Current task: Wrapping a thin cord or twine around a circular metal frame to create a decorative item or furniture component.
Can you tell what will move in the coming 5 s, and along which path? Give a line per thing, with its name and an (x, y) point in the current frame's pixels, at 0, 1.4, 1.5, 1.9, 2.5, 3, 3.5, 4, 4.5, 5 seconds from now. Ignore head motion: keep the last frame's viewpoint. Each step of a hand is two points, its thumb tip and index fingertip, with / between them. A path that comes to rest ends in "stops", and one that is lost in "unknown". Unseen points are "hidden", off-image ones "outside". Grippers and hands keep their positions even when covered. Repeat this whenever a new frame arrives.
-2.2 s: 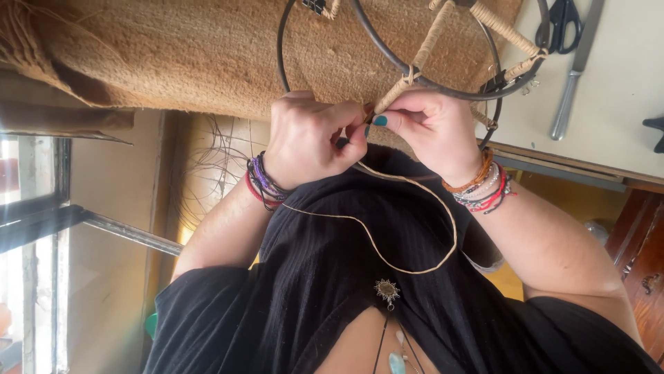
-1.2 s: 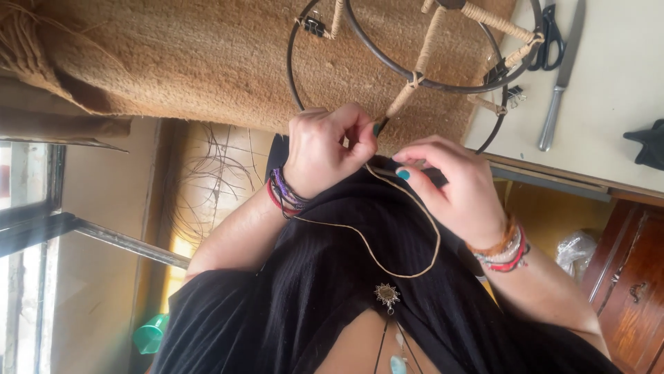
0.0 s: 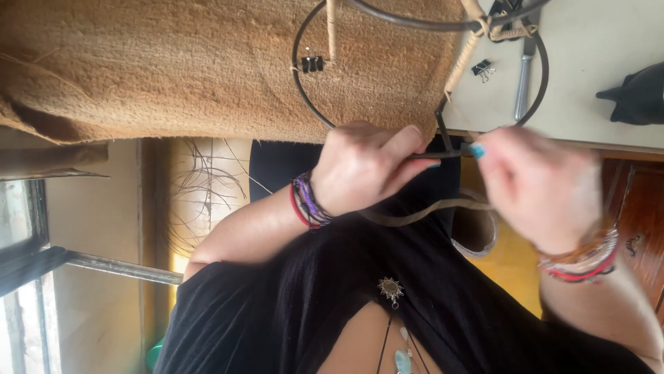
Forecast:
round metal lampshade frame: (436, 36) (407, 18) (408, 25) (403, 18) (394, 23) (398, 7) (411, 14) (404, 20) (398, 21) (394, 9)
thin beige cord: (441, 205) (349, 149) (314, 154) (382, 165) (368, 172) (405, 197) (396, 160) (352, 162) (427, 210) (398, 198)
left hand: (437, 161)/(411, 149) (287, 167)/(286, 172) (202, 184)/(200, 188) (367, 159)/(365, 96) (353, 104)/(392, 63) (375, 85)/(379, 80) (401, 116)/(399, 113) (224, 134)/(176, 115) (390, 150)/(378, 73) (370, 98)/(378, 72)
right hand: (494, 141)/(483, 152) (407, 126)/(408, 124) (416, 126)/(407, 120) (433, 136)/(420, 134) (437, 72)/(426, 75) (467, 56)/(378, 42) (407, 118)/(399, 97) (408, 133)/(406, 131) (461, 115)/(461, 129) (396, 87)/(359, 85)

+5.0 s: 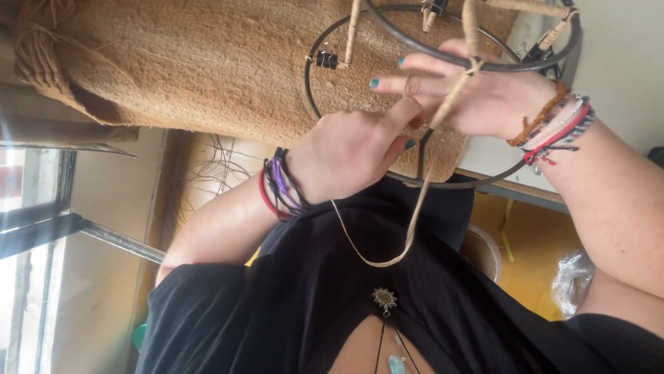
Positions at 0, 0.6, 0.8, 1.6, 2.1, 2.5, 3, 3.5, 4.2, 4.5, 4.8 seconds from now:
round metal lampshade frame: (438, 62) (445, 66) (445, 65) (452, 76) (435, 65) (442, 59) (450, 70) (439, 82) (433, 74) (434, 68) (432, 64)
thin beige cord: (411, 234) (421, 166) (411, 192) (432, 196) (422, 246) (451, 243) (419, 175) (383, 231) (426, 260) (419, 250) (475, 237)
left hand: (401, 137)/(412, 115) (413, 171)/(420, 160) (393, 202)/(394, 190) (401, 182)/(427, 146) (394, 153)/(427, 113) (410, 141)/(415, 135) (395, 180)/(400, 177) (394, 187)/(405, 150) (390, 149)/(427, 115) (403, 143)/(426, 115) (405, 145)/(409, 137)
right hand: (425, 126)/(391, 119) (410, 188)/(428, 135) (434, 183)/(438, 177) (486, 190)/(475, 192) (433, 103)/(444, 105) (519, 126)/(490, 117) (442, 166)/(433, 168) (418, 194)/(422, 184) (458, 137)/(453, 144) (436, 120)/(397, 106) (568, 178)/(516, 153)

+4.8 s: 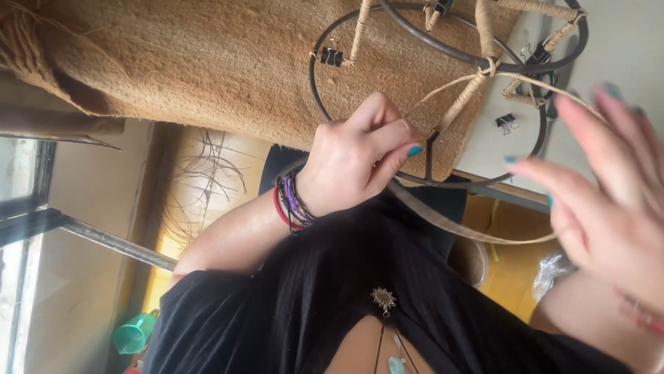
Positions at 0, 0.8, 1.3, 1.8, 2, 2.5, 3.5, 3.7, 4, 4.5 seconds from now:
round metal lampshade frame: (444, 62) (451, 77) (437, 85) (432, 69) (432, 66) (438, 57) (434, 73) (430, 69) (426, 66) (428, 55)
thin beige cord: (482, 237) (340, 163) (379, 254) (430, 240) (448, 236) (456, 187) (379, 233) (421, 274) (442, 217) (429, 85)
left hand: (414, 143)/(416, 135) (250, 122)/(237, 152) (407, 202)/(409, 150) (384, 151)/(417, 109) (392, 149)/(425, 120) (415, 148)/(416, 138) (421, 199)/(415, 146) (414, 177)/(406, 132) (385, 153)/(417, 113) (407, 142)/(408, 139)
right hand: (570, 179)/(522, 154) (424, 178)/(422, 171) (441, 192)/(426, 201) (492, 133)/(500, 162) (442, 122)/(448, 122) (541, 152)/(506, 134) (444, 209)/(437, 198) (476, 176)/(473, 180) (453, 122)/(417, 131) (527, 135)/(482, 134)

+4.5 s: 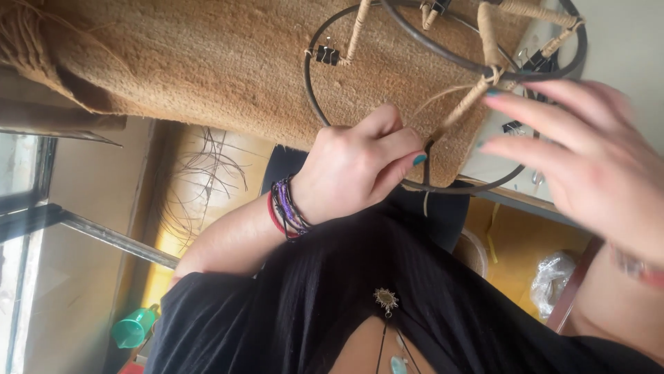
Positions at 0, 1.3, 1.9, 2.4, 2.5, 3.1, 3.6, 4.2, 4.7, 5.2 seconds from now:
round metal lampshade frame: (441, 64) (433, 87) (429, 84) (435, 70) (439, 65) (444, 62) (433, 76) (435, 68) (438, 61) (442, 69)
thin beige cord: (441, 95) (400, 203) (413, 210) (400, 90) (397, 96) (416, 184) (364, 208) (421, 215) (510, 90) (442, 94)
left hand: (417, 152)/(418, 148) (404, 190)/(406, 142) (391, 195)/(414, 131) (408, 137)/(418, 121) (415, 143)/(415, 134) (402, 195)/(392, 190) (420, 207)/(408, 129) (394, 148)/(428, 117) (416, 159)/(411, 154) (415, 177)/(420, 163)
right hand: (538, 145)/(492, 143) (422, 204)/(415, 198) (463, 144)/(480, 161) (403, 99)/(375, 90) (434, 113)/(399, 109) (444, 175)/(436, 170) (442, 196)/(433, 194) (430, 120)/(411, 126) (546, 149)/(528, 129) (435, 161)/(424, 158)

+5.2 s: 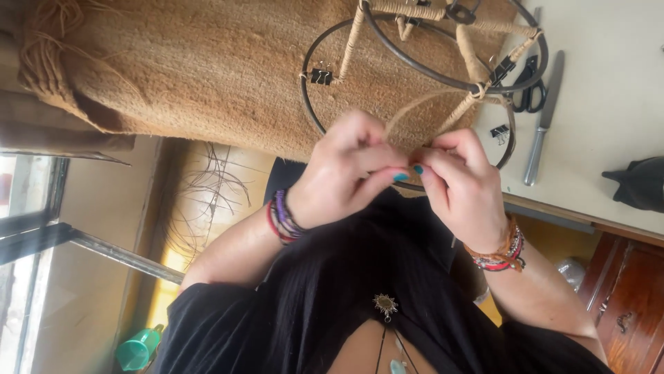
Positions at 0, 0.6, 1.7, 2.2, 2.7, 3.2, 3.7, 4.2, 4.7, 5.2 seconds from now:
round metal lampshade frame: (423, 75) (416, 80) (412, 73) (423, 68) (416, 76) (415, 77) (412, 79) (405, 83) (403, 89) (410, 75)
thin beige cord: (425, 98) (371, 211) (442, 211) (421, 102) (362, 209) (472, 223) (446, 198) (411, 110) (429, 151) (426, 145)
left hand: (404, 173)/(408, 160) (404, 193)/(403, 147) (394, 151)/(389, 151) (405, 186)/(413, 178) (380, 176)/(385, 139) (381, 160)/(406, 121) (389, 164)/(411, 144) (404, 173)/(406, 162) (371, 179)/(368, 154) (386, 164)/(411, 137)
right hand: (424, 161)/(414, 159) (423, 198)/(417, 195) (454, 111)/(444, 132) (429, 176)/(422, 167) (430, 198)/(424, 195) (448, 132)/(421, 135) (443, 126)/(433, 134) (421, 188)/(431, 159) (448, 175)/(439, 186) (449, 159)/(441, 179)

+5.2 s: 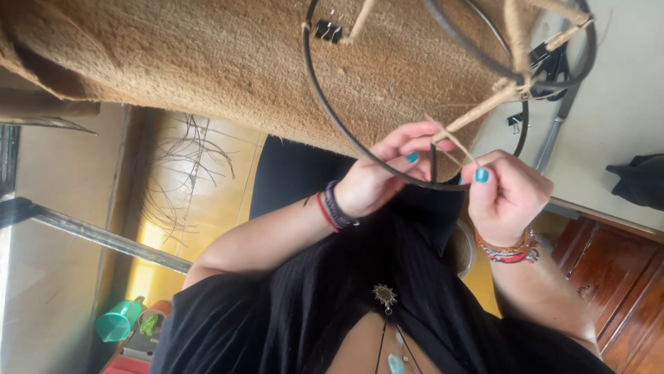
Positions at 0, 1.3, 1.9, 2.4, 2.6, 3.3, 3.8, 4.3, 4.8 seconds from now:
round metal lampshade frame: (448, 60) (407, 86) (394, 91) (397, 91) (397, 90) (398, 95) stops
thin beige cord: (456, 143) (357, 172) (343, 171) (342, 152) (335, 157) (374, 184) (350, 176) (336, 163) (348, 168)
left hand: (412, 163)/(437, 130) (339, 193)/(362, 172) (318, 181)/(335, 166) (343, 178)/(358, 170) (365, 168)/(383, 151) (355, 158)/(355, 159) (340, 168)/(358, 162) (314, 159)/(318, 148) (356, 181)/(376, 173)
right hand: (486, 164)/(468, 180) (388, 195)/(386, 187) (371, 176)/(366, 173) (408, 180)/(399, 178) (400, 171)/(395, 178) (437, 220)/(445, 230) (368, 177)/(363, 167) (370, 176)/(366, 174) (430, 171)/(422, 182)

